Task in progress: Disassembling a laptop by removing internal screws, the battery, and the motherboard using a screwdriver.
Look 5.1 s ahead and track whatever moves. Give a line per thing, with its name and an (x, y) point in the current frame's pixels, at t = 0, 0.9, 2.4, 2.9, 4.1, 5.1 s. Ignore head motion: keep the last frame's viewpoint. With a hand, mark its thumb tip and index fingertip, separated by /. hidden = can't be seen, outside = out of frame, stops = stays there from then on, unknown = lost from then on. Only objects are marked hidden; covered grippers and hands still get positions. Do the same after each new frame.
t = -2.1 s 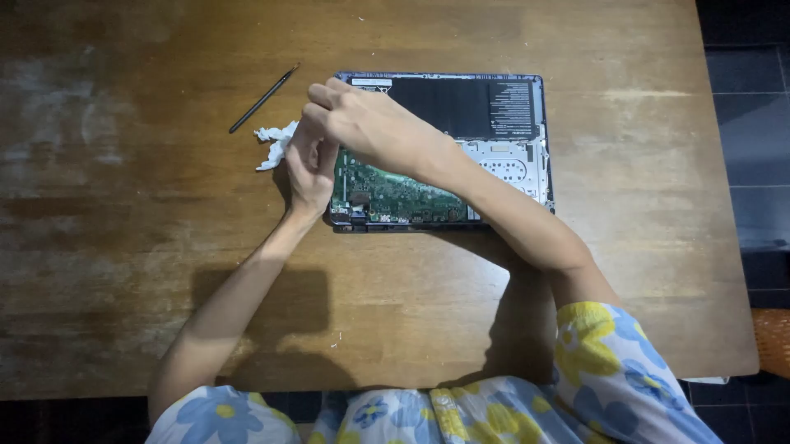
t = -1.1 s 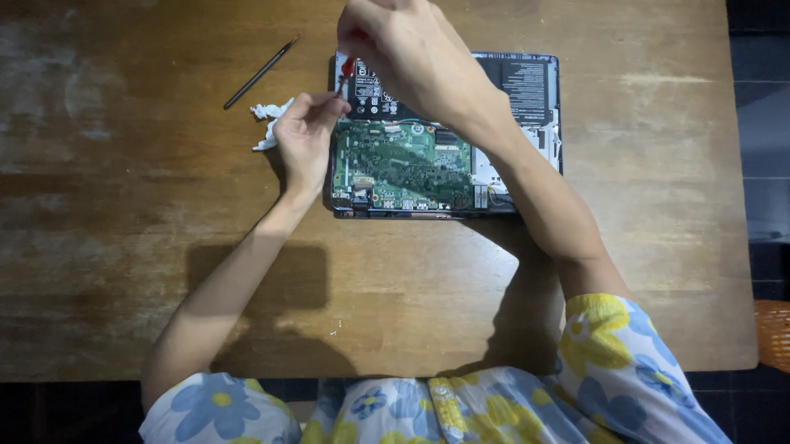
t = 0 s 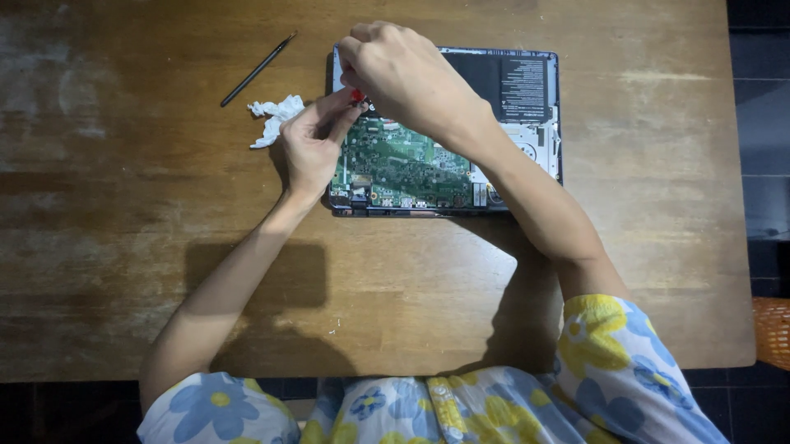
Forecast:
left hand: (356, 111)/(350, 90) (354, 108)/(353, 98) (356, 108)/(345, 108) stops
right hand: (365, 73)/(363, 74) (361, 93)/(341, 107) (330, 100)/(342, 77) (376, 90)/(361, 96) (367, 87)/(356, 97) (354, 95)/(363, 90)

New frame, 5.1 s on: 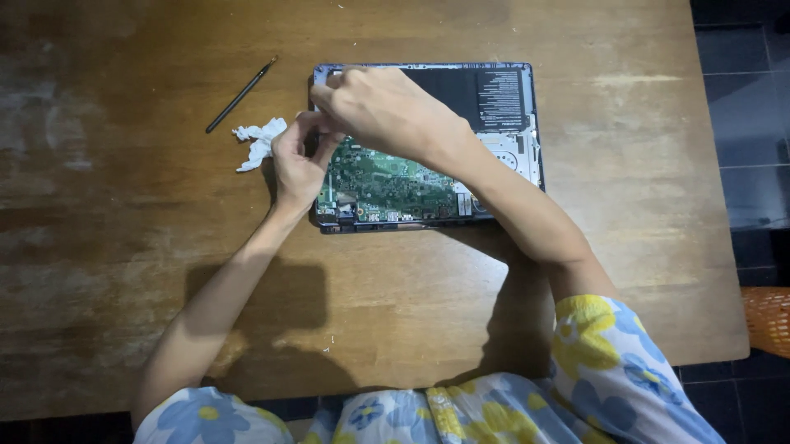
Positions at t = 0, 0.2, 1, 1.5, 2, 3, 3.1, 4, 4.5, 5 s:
left hand: (340, 127)/(333, 127) (337, 128)/(332, 129) (336, 126)/(330, 127) (339, 131)/(327, 134) (337, 129)/(336, 128) (343, 131)/(332, 125) (341, 129)/(330, 133) (344, 132)/(331, 125) (329, 120)/(329, 107) (318, 112)/(327, 105)
right hand: (335, 115)/(343, 110) (344, 115)/(330, 123) (346, 112)/(328, 117) (313, 119)/(336, 111) (352, 116)/(331, 115) (360, 112)/(336, 114) (358, 114)/(334, 117) (337, 117)/(345, 114) (342, 87)/(347, 86) (340, 79)/(352, 81)

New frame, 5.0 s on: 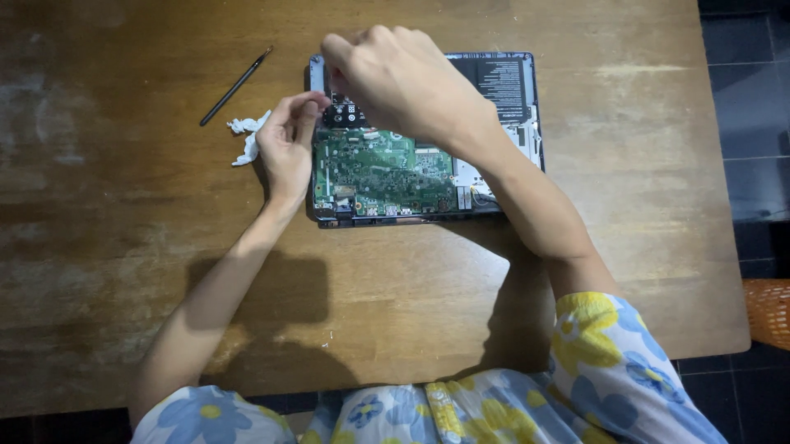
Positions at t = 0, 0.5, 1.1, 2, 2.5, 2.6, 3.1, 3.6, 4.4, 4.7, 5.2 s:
red-handled screwdriver: (333, 81) (362, 76) (421, 108) (425, 105) (425, 111) (426, 112) (425, 111) (413, 117) (418, 111) stops
left hand: (314, 103)/(323, 96) (313, 134)/(312, 104) (359, 232)/(372, 216) (420, 71)/(439, 60) (421, 121)/(436, 106) (423, 121)/(437, 104) (423, 121)/(434, 112) (417, 129)/(418, 127) (428, 123)/(423, 122) (416, 118)/(422, 112) (422, 126)/(429, 111)
right hand: (336, 68)/(349, 71) (361, 73)/(377, 72) (431, 102)/(433, 104) (427, 95)/(440, 99) (420, 102)/(438, 108) (418, 102)/(440, 108) (418, 103)/(445, 109) (441, 106)/(423, 121) (425, 96)/(426, 100) (415, 101)/(421, 93) (429, 101)/(430, 101)

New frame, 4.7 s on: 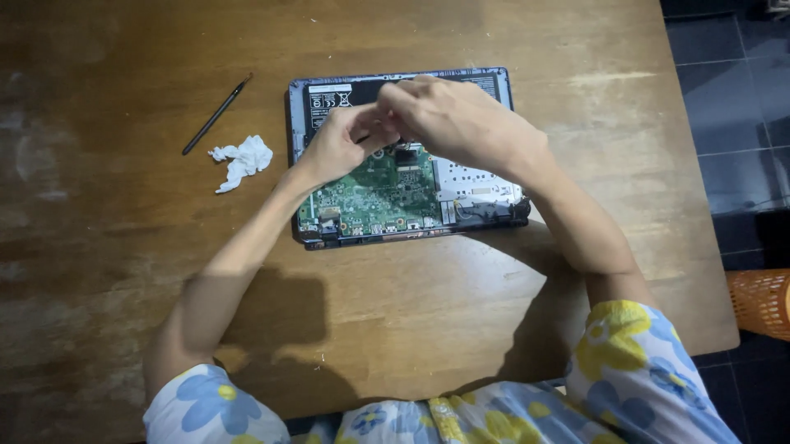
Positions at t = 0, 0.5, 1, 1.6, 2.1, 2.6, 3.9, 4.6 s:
left hand: (395, 138)/(399, 132) (400, 145)/(407, 131) (397, 146)/(405, 132) (397, 144)/(401, 138) (398, 146)/(405, 137) (401, 150)/(409, 133) (404, 153)/(408, 135) (400, 147)/(397, 131)
right hand: (391, 123)/(397, 115) (404, 122)/(405, 122) (408, 121)/(398, 123) (417, 122)/(394, 123) (410, 128)/(389, 123) (394, 134)/(406, 124) (401, 126)/(407, 126) (390, 144)/(389, 119)

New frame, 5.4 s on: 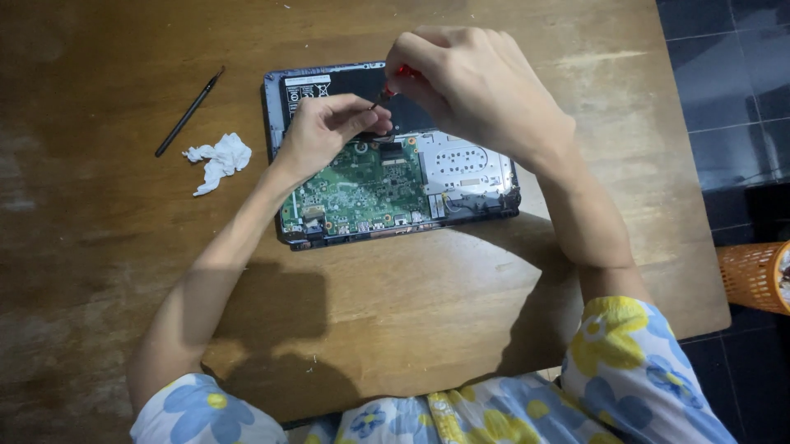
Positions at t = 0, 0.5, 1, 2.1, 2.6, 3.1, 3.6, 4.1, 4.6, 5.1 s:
red-handled screwdriver: (397, 79) (395, 96) (403, 106) (415, 121) (420, 117) (412, 116) (414, 118) (419, 120) (422, 114) (418, 113)
left hand: (378, 118)/(389, 114) (370, 116)/(384, 101) (383, 129)/(396, 109) (384, 144)/(408, 118) (421, 134)/(427, 118) (419, 132)/(420, 123) (424, 139)/(422, 120) (415, 127)/(422, 113) (419, 133)/(419, 120) (424, 136)/(424, 116)
right hand: (392, 78)/(410, 77) (398, 83)/(414, 88) (399, 104)/(416, 105) (425, 98)/(424, 110) (399, 135)/(414, 106) (403, 125)/(400, 114) (407, 123)/(409, 111) (424, 103)/(415, 108) (408, 129)/(419, 116) (418, 108)/(430, 107)

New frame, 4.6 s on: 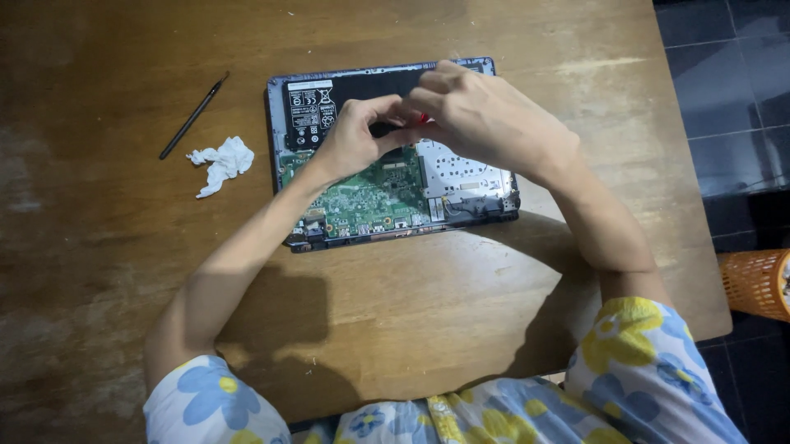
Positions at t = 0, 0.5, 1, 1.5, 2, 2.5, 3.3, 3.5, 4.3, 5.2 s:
right hand: (408, 133)/(419, 120) (418, 113)/(430, 112) (430, 110)/(428, 116) (432, 108)/(431, 114) (441, 106)/(428, 113) (416, 114)/(420, 116) (422, 124)/(425, 119) (414, 131)/(419, 116) (420, 125)/(422, 116) (412, 139)/(425, 126)

